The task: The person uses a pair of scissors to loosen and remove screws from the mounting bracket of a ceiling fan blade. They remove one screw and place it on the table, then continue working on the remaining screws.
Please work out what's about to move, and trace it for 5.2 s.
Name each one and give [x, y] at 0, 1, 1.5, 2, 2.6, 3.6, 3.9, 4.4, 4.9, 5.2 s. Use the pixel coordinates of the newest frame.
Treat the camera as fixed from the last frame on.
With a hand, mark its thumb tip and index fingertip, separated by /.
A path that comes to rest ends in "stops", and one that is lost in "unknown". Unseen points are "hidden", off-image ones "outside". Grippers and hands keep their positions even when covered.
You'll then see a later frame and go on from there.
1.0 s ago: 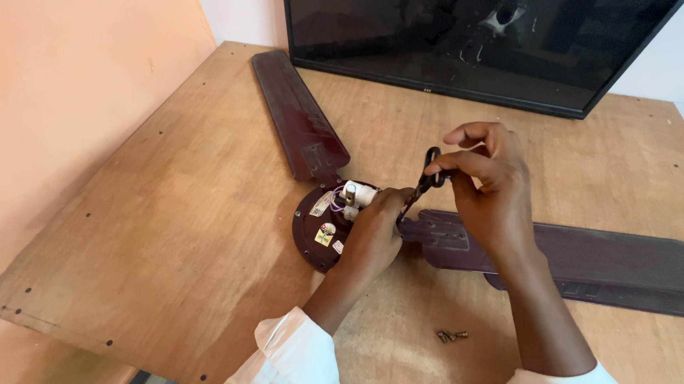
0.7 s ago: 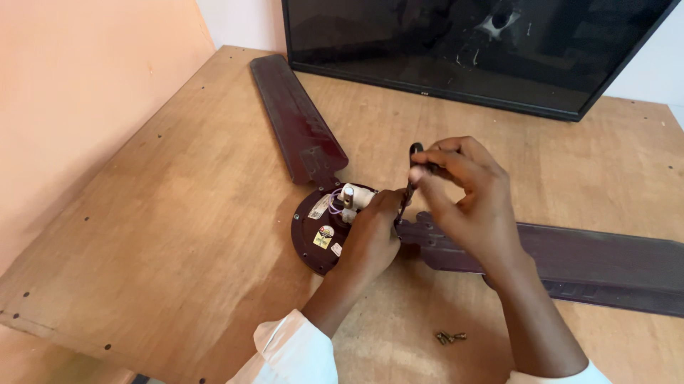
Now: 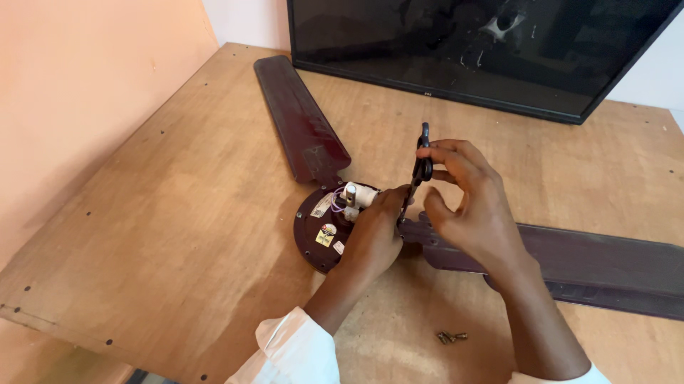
black-handled scissors: [417, 178] [406, 190] [409, 182] [409, 182] [416, 176] [413, 182] [411, 185] [415, 180] [418, 186] [416, 177]
left hand: [390, 223]/[408, 190] [393, 216]/[408, 196] [404, 209]/[408, 191] [407, 208]/[410, 188] [403, 209]/[411, 183] [394, 218]/[411, 185] [390, 228]/[409, 186] stops
right hand: [434, 187]/[418, 152] [432, 174]/[418, 156] [430, 175]/[422, 153] [428, 170]/[423, 152] [417, 178]/[423, 150] [432, 174]/[428, 149] [436, 171]/[421, 151] [419, 183]/[419, 149] [444, 170]/[427, 165] [417, 177]/[420, 156]

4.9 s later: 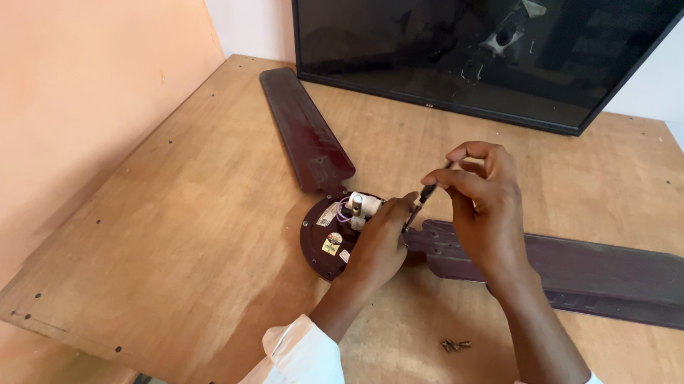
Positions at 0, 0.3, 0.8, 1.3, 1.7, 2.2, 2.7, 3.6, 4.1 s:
left hand: [394, 235]/[413, 194] [395, 234]/[411, 194] [395, 235]/[411, 196] [393, 236]/[415, 196] [397, 233]/[416, 200] [397, 232]/[408, 203] [396, 228]/[409, 204] [398, 228]/[414, 201] [406, 218]/[410, 203]
right hand: [450, 181]/[433, 176] [424, 187]/[427, 167] [419, 199]/[427, 164] [456, 185]/[438, 170] [427, 188]/[435, 171] [453, 179]/[442, 165] [424, 193]/[436, 155] [431, 187]/[432, 171] [455, 186]/[427, 163]

